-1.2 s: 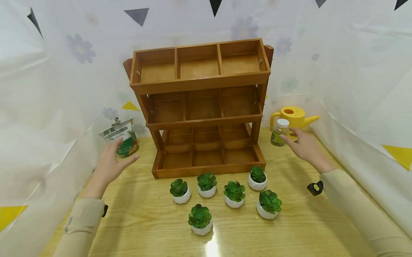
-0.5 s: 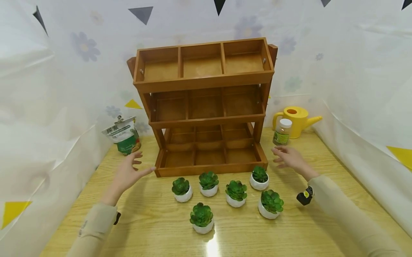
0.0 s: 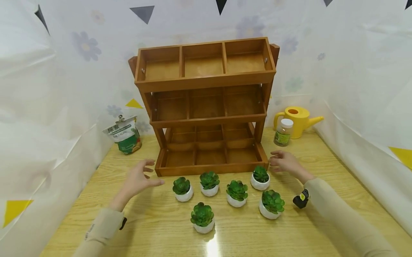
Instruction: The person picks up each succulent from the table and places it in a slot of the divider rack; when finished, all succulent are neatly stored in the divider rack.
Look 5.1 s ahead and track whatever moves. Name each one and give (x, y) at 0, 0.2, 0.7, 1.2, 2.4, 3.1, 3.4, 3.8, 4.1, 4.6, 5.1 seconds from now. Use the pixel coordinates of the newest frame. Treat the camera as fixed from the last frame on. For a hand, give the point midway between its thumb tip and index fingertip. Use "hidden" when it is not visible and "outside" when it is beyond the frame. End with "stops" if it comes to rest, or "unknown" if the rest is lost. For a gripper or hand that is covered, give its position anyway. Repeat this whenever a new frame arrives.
small succulent in white pot: (183, 190) (183, 190) (183, 190) (183, 190) (183, 189) (182, 189) (180, 187) (175, 178) (174, 168) (174, 160) (175, 157)
left hand: (161, 171) (166, 176) (174, 183) (181, 187) (186, 190) (186, 190) (183, 188) (179, 179) (178, 169) (177, 160) (178, 157)
right hand: (272, 156) (271, 157) (267, 161) stops

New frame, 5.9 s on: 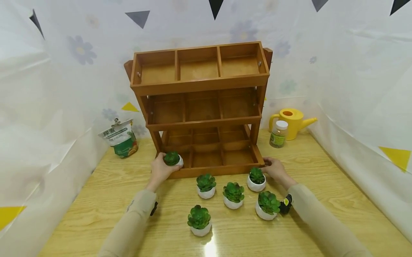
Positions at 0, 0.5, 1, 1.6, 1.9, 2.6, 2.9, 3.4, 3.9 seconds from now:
left hand: (176, 162) (176, 161) (177, 163) (177, 163) (177, 163) (177, 161) (177, 161) (174, 160) (191, 168)

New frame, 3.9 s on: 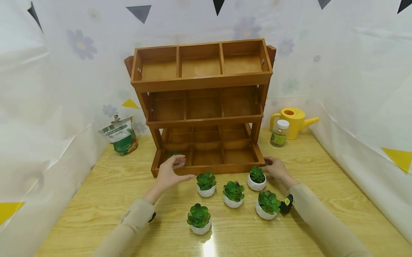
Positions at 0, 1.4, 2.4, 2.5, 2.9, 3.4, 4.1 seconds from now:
green succulent in white pot: (206, 185) (206, 184) (206, 185) (206, 184) (204, 175) (203, 161) (204, 151)
left hand: (191, 167) (209, 185) (209, 185) (209, 185) (208, 176) (207, 163) (207, 153)

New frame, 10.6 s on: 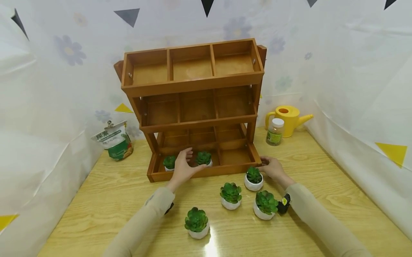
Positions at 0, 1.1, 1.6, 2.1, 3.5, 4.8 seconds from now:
leafy succulent in white pot: (230, 196) (230, 196) (230, 196) (230, 196) (232, 195) (226, 181)
left hand: (201, 157) (221, 189) (226, 191) (229, 194) (232, 197) (228, 183)

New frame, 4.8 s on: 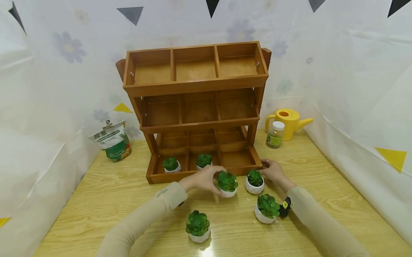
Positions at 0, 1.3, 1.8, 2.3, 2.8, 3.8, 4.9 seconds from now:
leafy succulent in white pot: (227, 183) (235, 157) (236, 156) stops
left hand: (229, 185) (238, 159) (238, 156) (240, 157) (241, 156) (241, 156) (241, 160)

